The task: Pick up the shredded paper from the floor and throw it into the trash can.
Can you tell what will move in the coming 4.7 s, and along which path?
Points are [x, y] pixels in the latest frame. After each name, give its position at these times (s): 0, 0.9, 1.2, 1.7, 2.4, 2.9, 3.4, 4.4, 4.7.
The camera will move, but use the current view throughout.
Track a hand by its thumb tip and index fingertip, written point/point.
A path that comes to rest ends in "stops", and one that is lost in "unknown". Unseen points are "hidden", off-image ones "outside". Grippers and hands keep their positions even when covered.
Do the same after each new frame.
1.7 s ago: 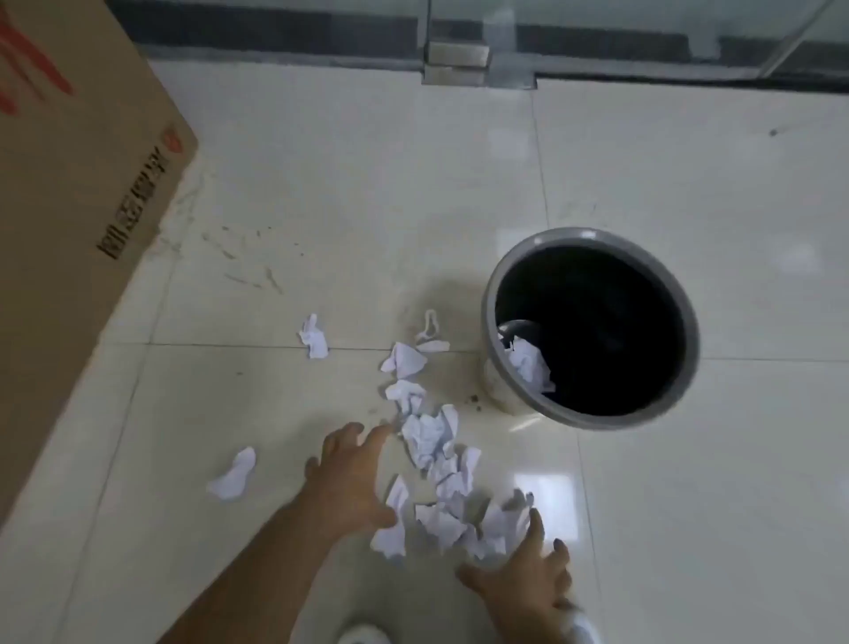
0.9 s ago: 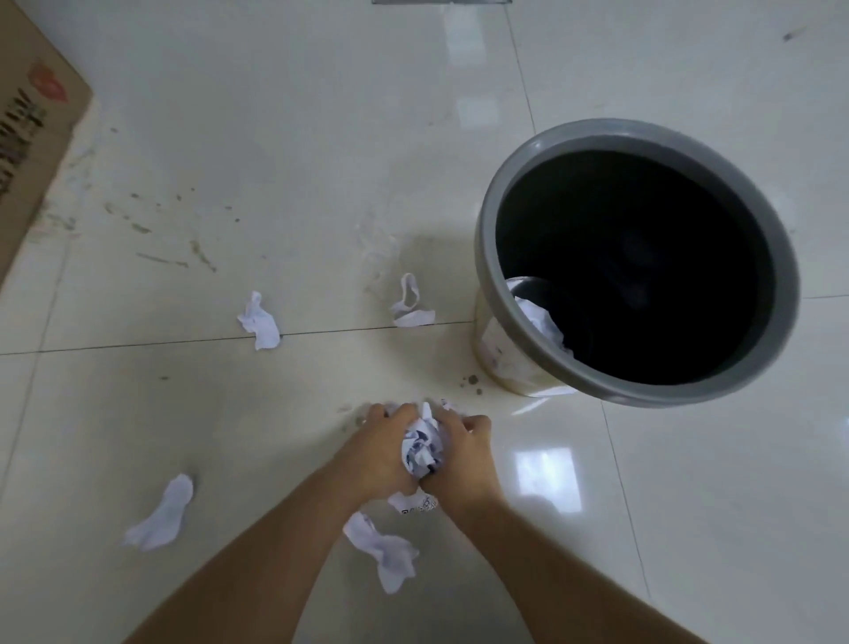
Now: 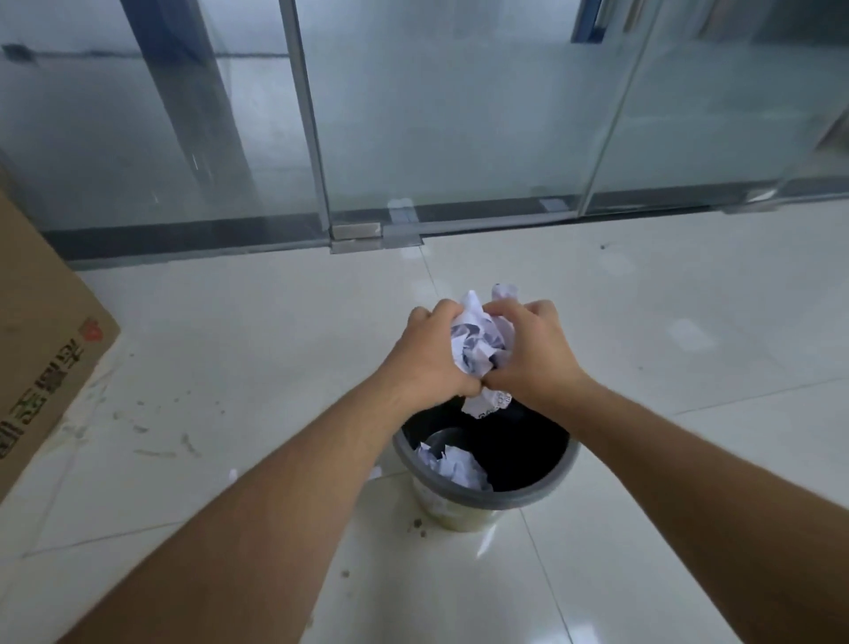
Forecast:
bunch of crumpled white paper: [480, 345] [470, 455] stops
oblong white paper scrap: outside outside outside outside [357, 349] [477, 399] hidden hidden hidden
twisted white paper scrap: outside outside outside outside [382, 331] [500, 385] hidden hidden hidden
small crumpled white paper scrap: [234, 497] [234, 497] [234, 497] [234, 497] [234, 497] [234, 497] [234, 497] [269, 522] [290, 499]
looped white paper scrap: [362, 462] [362, 462] [362, 462] [362, 462] [362, 462] hidden hidden [344, 476] [324, 483]
left hand: [481, 389]/[467, 322] [295, 472]/[286, 432] outside outside [368, 390]/[380, 353] [466, 418]/[490, 372] [234, 504]/[230, 444] [250, 524]/[253, 508] [284, 509]/[281, 497]
right hand: [486, 374]/[484, 307] [320, 479]/[326, 414] outside/[307, 603] outside [359, 372]/[378, 313] [484, 431]/[509, 341] [279, 457]/[282, 395] [353, 477]/[348, 481] [323, 487]/[319, 487]

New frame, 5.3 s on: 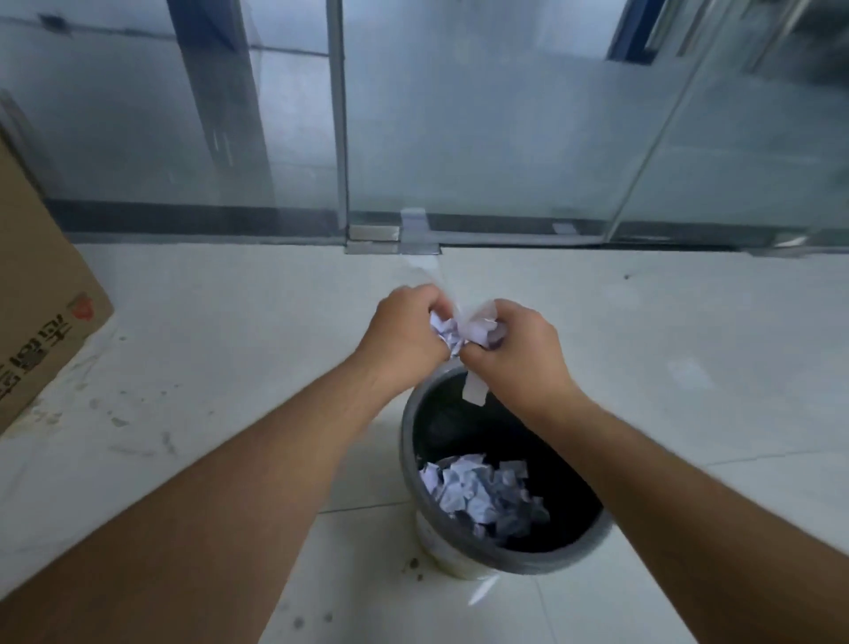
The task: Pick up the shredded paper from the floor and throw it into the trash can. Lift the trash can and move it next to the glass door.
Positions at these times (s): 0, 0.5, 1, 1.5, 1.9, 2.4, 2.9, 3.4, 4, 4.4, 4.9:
yellow trash can with gray rim: [504, 471] [504, 471] [504, 471] [504, 471] [504, 471] [485, 395] hidden hidden hidden hidden hidden
bunch of crumpled white paper: [484, 494] [484, 494] [484, 494] [484, 494] [484, 494] [450, 425] hidden hidden hidden hidden hidden
small crumpled white paper scrap: [446, 331] [518, 362] hidden hidden hidden hidden hidden hidden hidden hidden hidden
looped white paper scrap: [480, 343] [555, 379] [515, 404] hidden hidden hidden hidden hidden hidden hidden hidden
left hand: [451, 347]/[450, 326] [522, 375]/[528, 352] [482, 459]/[478, 373] [442, 409]/[410, 369] [417, 421]/[418, 388] [337, 279]/[346, 236] unknown
right hand: [461, 343]/[474, 343] [527, 371]/[548, 374] [526, 469]/[538, 384] [582, 423]/[618, 370] [607, 463]/[587, 411] [659, 353]/[626, 293] unknown

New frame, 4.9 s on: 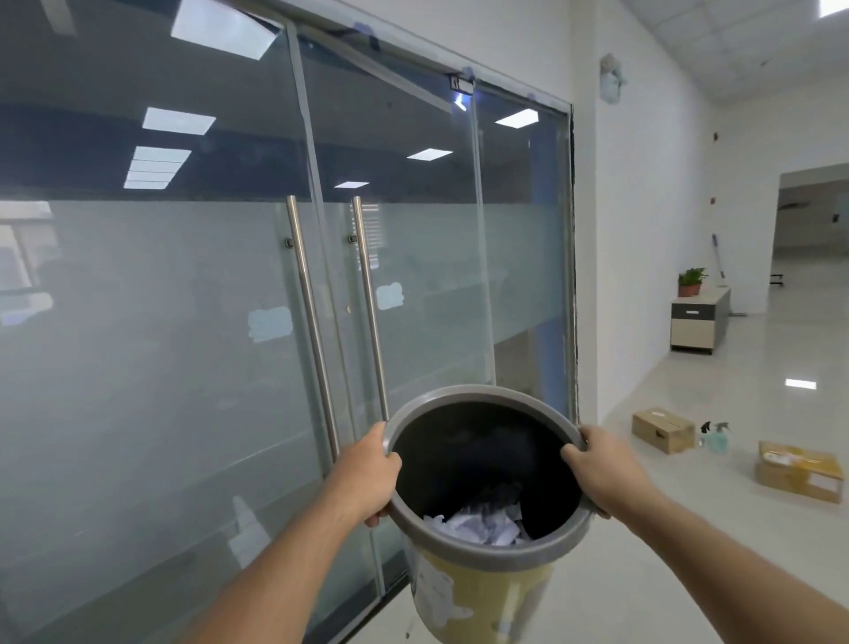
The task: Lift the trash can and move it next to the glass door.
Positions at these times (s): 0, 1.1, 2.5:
yellow trash can with gray rim: [486, 502] [494, 395] outside
bunch of crumpled white paper: [480, 524] [491, 406] outside
left hand: [399, 451]/[399, 432] [446, 376]/[442, 368] outside
right hand: [568, 449]/[565, 452] [534, 365]/[535, 366] outside

